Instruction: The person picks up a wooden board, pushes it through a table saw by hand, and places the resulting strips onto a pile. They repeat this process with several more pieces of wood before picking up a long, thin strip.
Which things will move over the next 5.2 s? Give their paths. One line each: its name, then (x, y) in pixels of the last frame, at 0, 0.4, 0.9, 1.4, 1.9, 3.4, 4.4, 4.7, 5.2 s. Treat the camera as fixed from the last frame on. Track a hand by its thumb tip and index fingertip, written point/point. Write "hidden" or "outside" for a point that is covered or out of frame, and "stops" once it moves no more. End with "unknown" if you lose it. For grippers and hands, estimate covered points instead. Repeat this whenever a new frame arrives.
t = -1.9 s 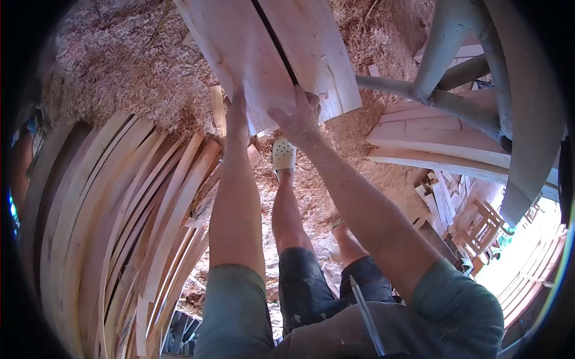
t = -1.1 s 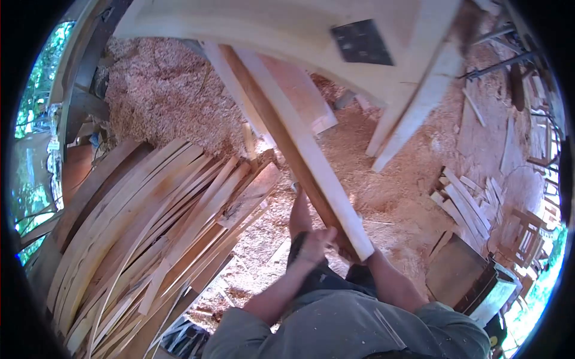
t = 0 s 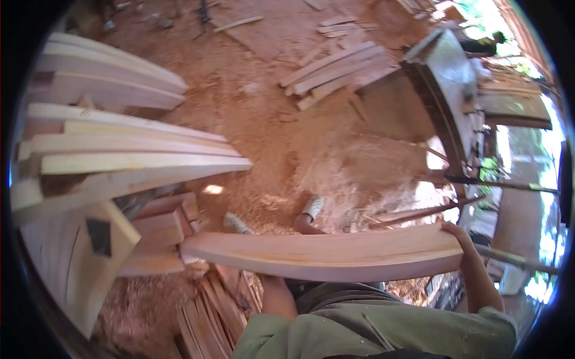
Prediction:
wide reddish-brown wooden board: (328, 255) (357, 245) (413, 202) (447, 153) (444, 143) (425, 138) (448, 125) (456, 121) (457, 119)
left hand: (259, 234)/(269, 230) (307, 225)/(313, 220) (416, 152)/(412, 156) (454, 121)/(453, 127) (448, 113)/(430, 117) unknown
right hand: (445, 225)/(436, 229) (467, 223)/(459, 222) (449, 284)/(442, 278) (427, 316)/(426, 296) (425, 266)/(414, 247) (441, 238)/(419, 225) (433, 237)/(415, 229) unknown

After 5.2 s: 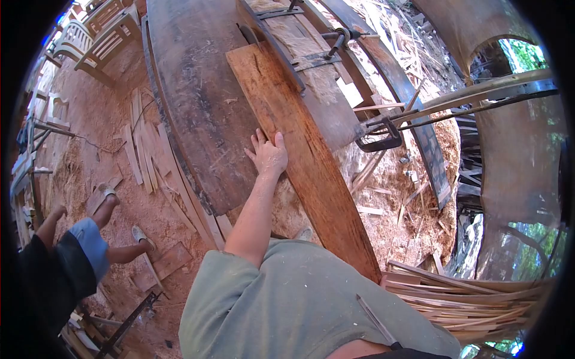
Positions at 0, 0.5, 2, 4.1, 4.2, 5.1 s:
wide reddish-brown wooden board: (301, 148) (298, 140) hidden (275, 100) (272, 96) (273, 102)

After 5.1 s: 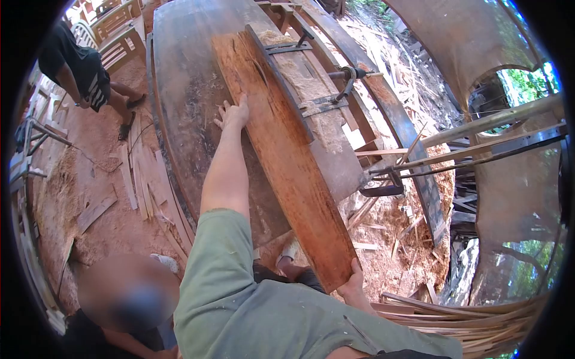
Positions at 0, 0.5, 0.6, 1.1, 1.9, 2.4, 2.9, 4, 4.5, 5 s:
wide reddish-brown wooden board: (280, 151) (283, 162) (284, 160) (285, 151) (278, 140) (273, 132) (266, 120) (261, 111) (260, 109) (261, 114)
left hand: (243, 96)/(225, 102) (288, 186)/(261, 176) (289, 185)/(262, 176) (288, 184)/(264, 177) (280, 167)/(256, 161) (275, 157)/(252, 153) (268, 141)/(251, 144) (260, 120)/(239, 122) unknown

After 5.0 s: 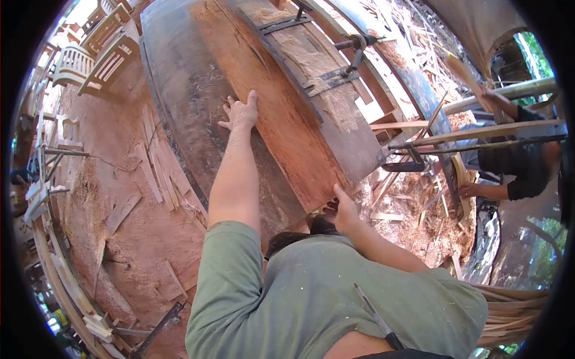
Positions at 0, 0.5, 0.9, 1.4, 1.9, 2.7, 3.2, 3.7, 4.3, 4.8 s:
wide reddish-brown wooden board: (265, 101) (275, 101) (267, 97) (265, 100) (260, 93) (257, 81) (250, 77) (243, 71) (244, 64) (242, 56)
left hand: (254, 92)/(235, 102) (258, 127)/(251, 126) (301, 190)/(286, 179) (300, 185)/(287, 175) (294, 175)/(293, 171) (287, 161)/(285, 160) (281, 152)/(278, 147) (275, 143)/(277, 145) (267, 129)/(268, 130) (261, 117)/(265, 118)
right hand: (336, 186)/(329, 193) (316, 194)/(313, 210) (320, 194)/(313, 207) (322, 190)/(314, 201) (316, 182)/(309, 194) (309, 169)/(303, 180) (304, 160)/(299, 173) (299, 150)/(294, 164) (291, 137)/(285, 152) (284, 125)/(278, 140)

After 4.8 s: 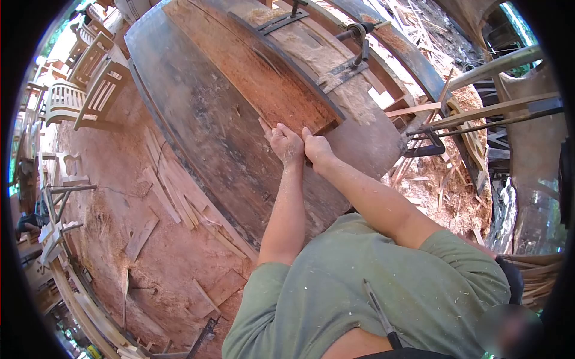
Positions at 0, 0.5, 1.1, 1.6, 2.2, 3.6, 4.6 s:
wide reddish-brown wooden board: (247, 61) (239, 60) (231, 54) (226, 51) (224, 48) (185, 32) (187, 48)
left hand: (279, 123)/(282, 123) (276, 122)/(266, 118) (283, 131)/(272, 134) (275, 121)/(267, 129) (271, 121)/(264, 126) (215, 118)/(209, 130) (193, 126)/(197, 127)
right hand: (304, 128)/(300, 144) (299, 119)/(299, 135) (291, 111)/(288, 128) (283, 102)/(278, 119) (270, 107)/(270, 120) (198, 69)/(203, 76) (190, 97)/(199, 68)

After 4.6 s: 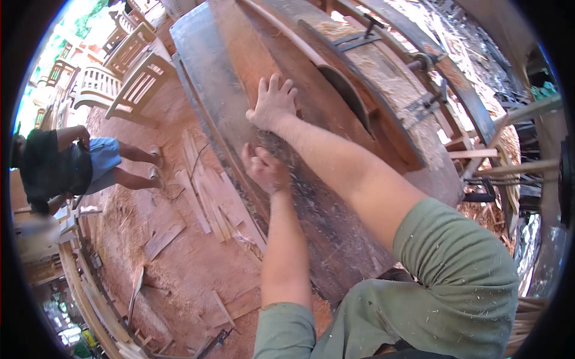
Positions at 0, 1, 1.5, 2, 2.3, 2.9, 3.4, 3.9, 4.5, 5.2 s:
wide reddish-brown wooden board: (247, 52) (290, 137) (290, 137) (290, 137) (290, 137) (290, 137) (290, 137) (290, 137) (290, 137) (311, 141)
long narrow pale wooden strip: (301, 43) (301, 43) (299, 41) (299, 37) (298, 21) (257, 109) (311, 242) (256, 302) (275, 272) (300, 281)
left hand: (259, 148)/(261, 148) (247, 156)/(247, 175) (247, 160)/(248, 178) (247, 156)/(248, 175) (248, 157)/(249, 175) (246, 153)/(262, 159) (332, 349)/(328, 330) outside (317, 327)/(306, 326) (334, 323)/(327, 323)
right hand: (255, 111)/(269, 79) outside (279, 30)/(295, 24) (289, 35)/(298, 28) (283, 10)/(292, 8) (258, 105)/(270, 116) (315, 226)/(297, 250) (266, 301)/(264, 316) (272, 314)/(273, 295) (388, 280)/(410, 248)

